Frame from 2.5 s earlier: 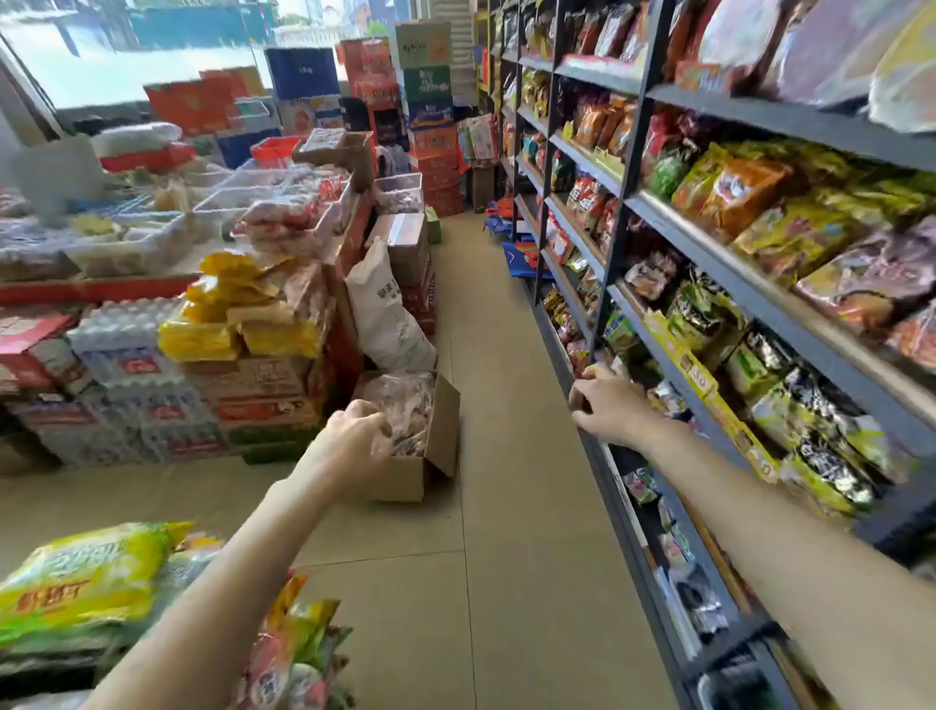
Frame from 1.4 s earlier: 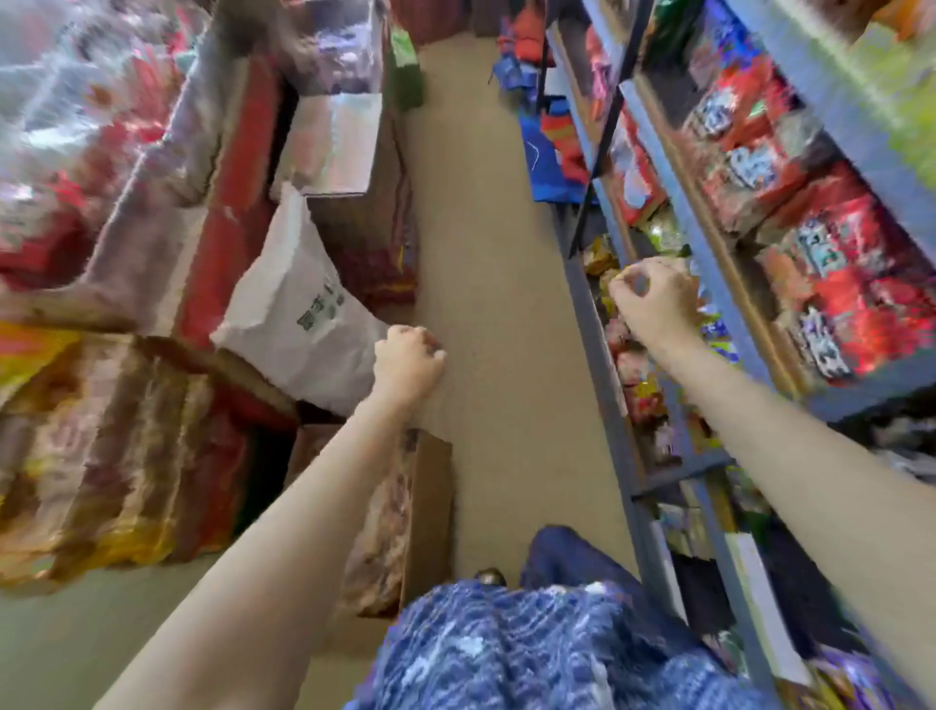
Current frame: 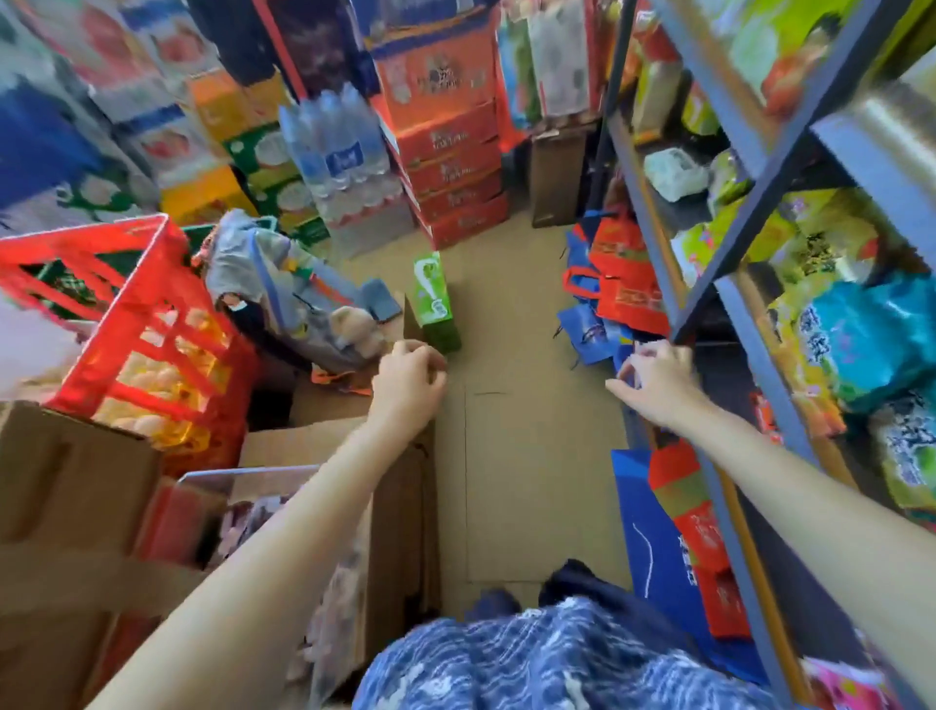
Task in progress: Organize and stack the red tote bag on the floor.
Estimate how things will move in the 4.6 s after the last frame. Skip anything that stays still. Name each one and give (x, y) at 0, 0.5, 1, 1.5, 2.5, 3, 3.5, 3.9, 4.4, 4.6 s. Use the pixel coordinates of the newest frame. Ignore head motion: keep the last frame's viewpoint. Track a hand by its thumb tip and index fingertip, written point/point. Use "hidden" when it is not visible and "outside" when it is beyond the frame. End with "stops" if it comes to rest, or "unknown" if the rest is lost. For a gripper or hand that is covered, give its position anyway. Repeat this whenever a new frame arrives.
red tote bag with gold stripe: (617, 242) (617, 242) (617, 242) (617, 242) (617, 242) (607, 233) (601, 241) (589, 244) stops
left hand: (434, 374)/(442, 370) (447, 156)/(447, 160) (536, 71)/(537, 79) (564, 92)/(568, 100) (593, 247)/(606, 247) (583, 240)/(601, 237) (584, 238)/(603, 235) (577, 252)/(597, 252) stops
right hand: (608, 371)/(620, 380) (572, 170)/(580, 176) (598, 100)/(602, 113) (585, 122)/(590, 143) (589, 265)/(622, 263) (596, 260)/(622, 268) (611, 278)/(626, 280) (599, 286)/(612, 290) (589, 279)/(604, 299) (598, 288)/(612, 301)

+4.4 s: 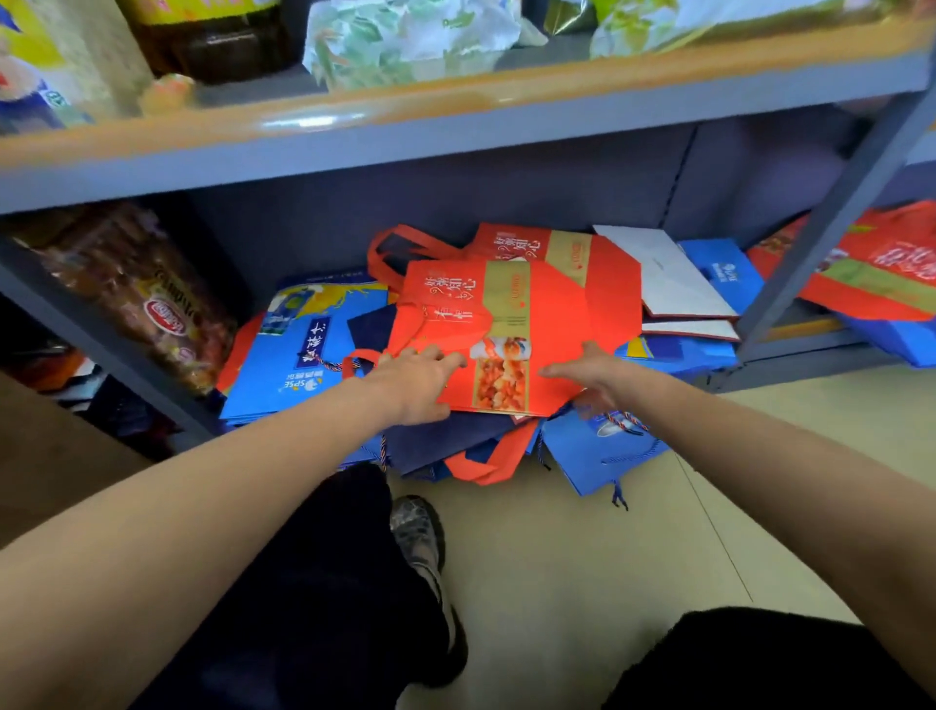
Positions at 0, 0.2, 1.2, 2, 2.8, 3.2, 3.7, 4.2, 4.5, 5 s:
red tote bag with gold stripe: (490, 334) (474, 326) (672, 422) (796, 486) (769, 446) stops
red tote bag with gold stripe: (582, 271) (582, 271) (582, 271) (582, 271) (582, 271) (603, 282) (710, 247) (830, 510) (820, 501) (755, 535)
red tote bag with gold stripe: hidden hidden hidden hidden hidden hidden (636, 397) (636, 397) (638, 345) (688, 380)
dark blue paper bag with white base: (446, 436) (446, 436) (446, 436) (446, 436) (446, 436) (486, 329) (440, 325) (429, 321) stops
left hand: (447, 407)/(462, 358) (445, 392)/(461, 341) (558, 405)/(561, 344) (703, 502)/(726, 471) (538, 390)/(547, 354) (509, 370)/(518, 342) (480, 373)/(495, 345) (630, 431)/(648, 381) (629, 420)/(637, 374) (771, 444)/(750, 446)
right hand: (534, 375)/(574, 356) (544, 365)/(576, 341) (793, 365)/(765, 322) (762, 503)/(786, 463) (616, 349)/(638, 338) (648, 324)/(652, 306) (848, 302)/(837, 285) outside/(925, 427) (883, 429)/(863, 412) (822, 407)/(794, 408)

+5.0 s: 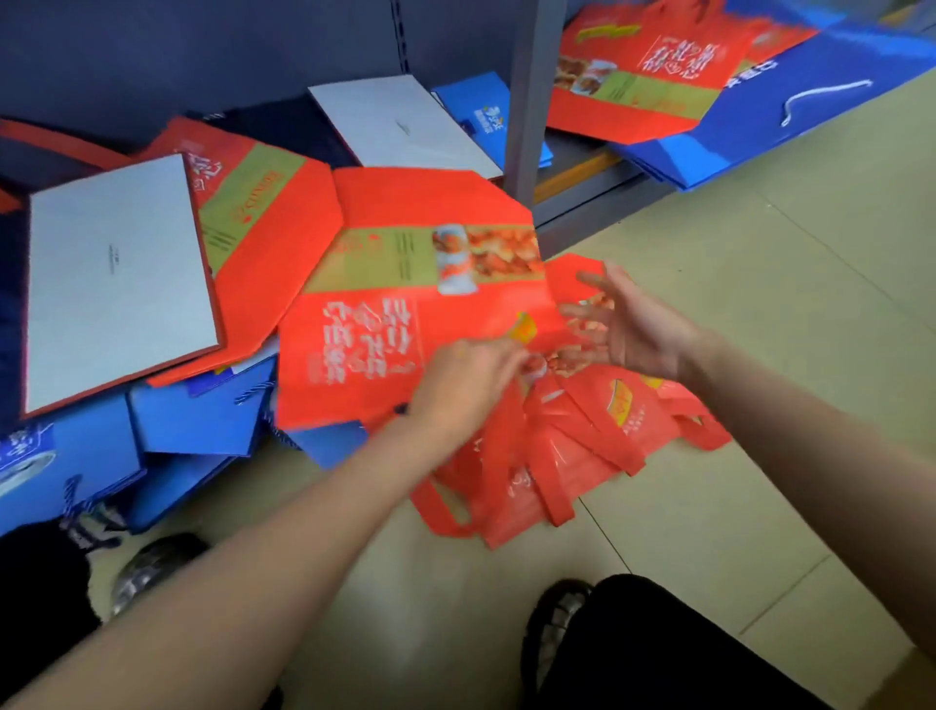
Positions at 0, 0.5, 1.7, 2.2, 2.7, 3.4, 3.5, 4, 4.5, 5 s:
red tote bag with gold stripe: (417, 290) (610, 407) (600, 363) (601, 351) (627, 339) (595, 331) stops
red tote bags with gold stripe: (256, 234) (256, 234) (256, 234) (256, 234) (256, 234) (256, 234) (256, 234) (331, 234) (440, 319) (422, 317)
left hand: (529, 346)/(520, 347) (504, 474)/(506, 425) (581, 480)/(534, 399) (548, 411)/(520, 369) (563, 393)/(540, 366) (245, 360)/(237, 301) (236, 364)/(235, 303) (222, 401)/(195, 306) (271, 380)/(287, 308) (280, 361)/(256, 314)
right hand: (589, 272)/(568, 279) (713, 389)/(717, 364) (580, 452)/(594, 376) (590, 397)/(595, 329) (604, 398)/(618, 350) (310, 285)/(344, 265) (268, 282)/(320, 267) (432, 236)/(423, 211) (560, 316)/(565, 322) (517, 318)/(530, 274)

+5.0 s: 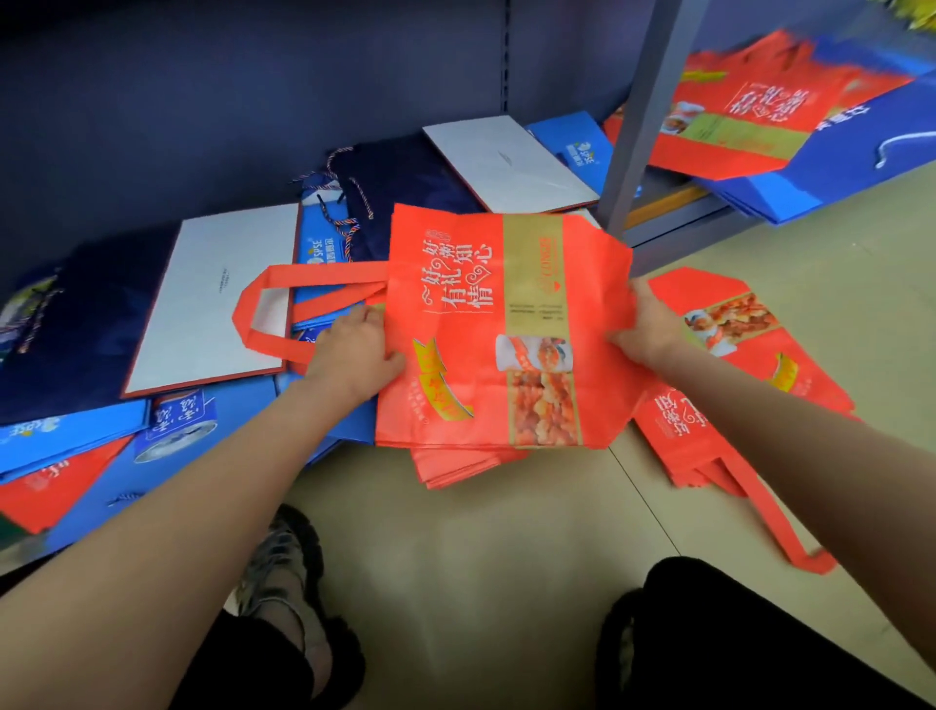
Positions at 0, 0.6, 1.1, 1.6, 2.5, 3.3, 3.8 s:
red tote bags with gold stripe: (509, 329) (666, 435) (605, 444) (718, 344) (672, 378) (727, 387) (720, 391)
left hand: (399, 355)/(379, 313) (559, 383)/(557, 327) (568, 371)/(562, 327) (617, 341)/(607, 274) (609, 426)/(581, 396) (627, 422)/(612, 401) (640, 428)/(630, 410)
right hand: (610, 333)/(622, 294) (759, 332)/(734, 309) (660, 360)/(666, 347) (769, 236)/(755, 207) (730, 421)/(767, 400) (823, 432)/(854, 417) (735, 430)/(786, 402)

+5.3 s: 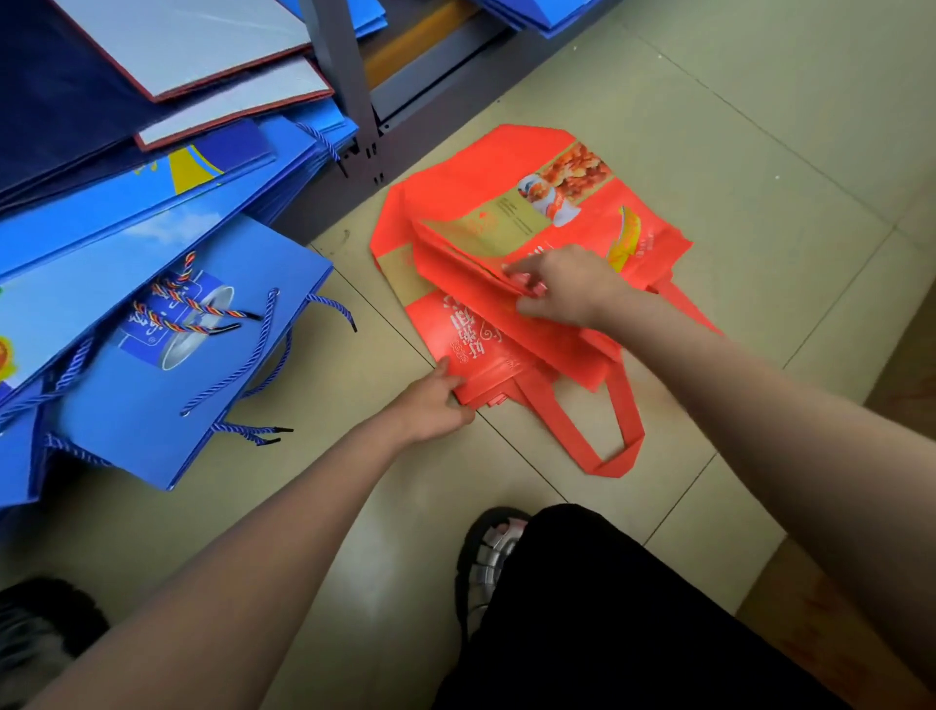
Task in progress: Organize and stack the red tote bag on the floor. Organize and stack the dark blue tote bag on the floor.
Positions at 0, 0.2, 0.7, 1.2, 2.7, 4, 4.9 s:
red tote bags with gold stripe: (541, 256) (513, 255) (550, 202) (550, 191) stops
dark blue paper bags with white bases: (110, 81) (110, 81) (110, 81) (110, 81) (78, 244) (3, 667) outside
left hand: (471, 409)/(472, 374) (463, 380)/(447, 375) (391, 357)/(403, 332) (53, 360)/(116, 320) outside outside outside
right hand: (515, 299)/(505, 265) (417, 314)/(433, 281) (493, 328)/(475, 266) (230, 217)/(231, 130) (137, 352)/(137, 258) outside outside

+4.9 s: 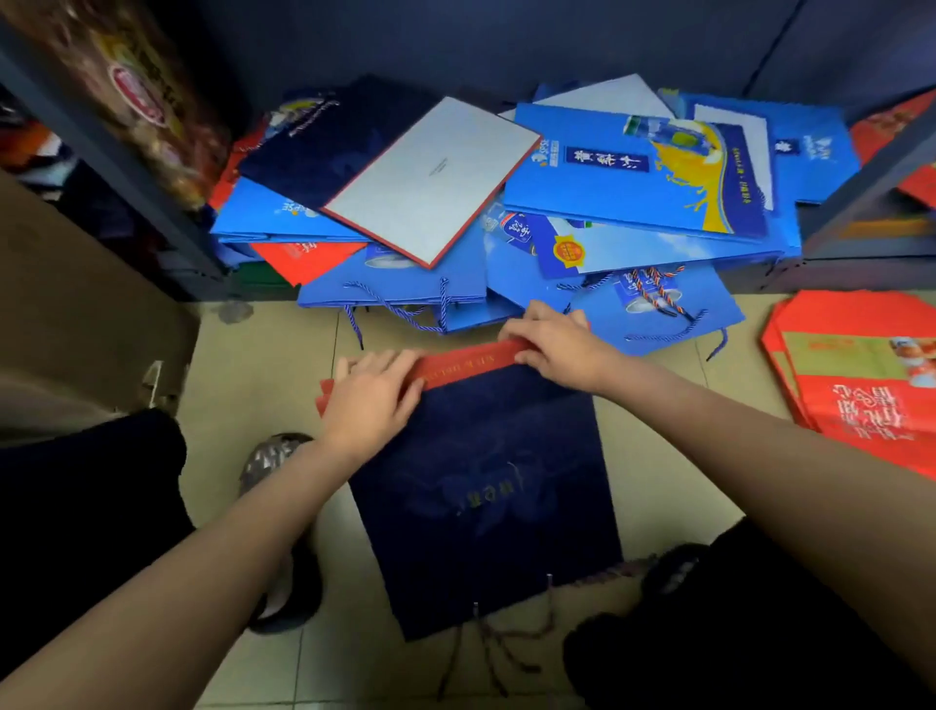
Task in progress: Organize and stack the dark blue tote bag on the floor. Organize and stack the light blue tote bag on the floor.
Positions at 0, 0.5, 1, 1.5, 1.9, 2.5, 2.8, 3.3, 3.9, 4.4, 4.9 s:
dark blue paper bags with white bases: (483, 490) (463, 493) (468, 488) (468, 488) (468, 488) (468, 488) (468, 488) (468, 488) (467, 550) (464, 516) (464, 516)
dark blue paper bag with white base: (392, 164) (392, 164) (392, 164) (393, 171) (453, 130) (502, 457) (485, 490) (491, 496) (478, 436) (468, 402) (468, 402)
light blue paper bag with can picture: (398, 272) (398, 272) (398, 272) (398, 272) (398, 272) (398, 272) (398, 272) (398, 272) (398, 272) (398, 272) (405, 225)
left hand: (422, 379)/(418, 363) (379, 385)/(398, 337) (392, 304)/(390, 263) (424, 230)/(423, 215) (270, 54)/(278, 32) (367, 337)/(391, 302) (374, 403)/(377, 349) (399, 464)/(388, 420) (408, 412)/(391, 391) (385, 344)/(402, 309) (352, 285)/(357, 240)
right hand: (515, 348)/(497, 336) (526, 377)/(522, 349) (473, 295)/(481, 257) (502, 252)/(515, 182) (508, 46)/(521, 55) (485, 310)/(455, 283) (508, 380)/(502, 355) (546, 482)/(557, 429) (537, 409)/(558, 380) (491, 350)/(491, 329) (426, 210)/(438, 192)

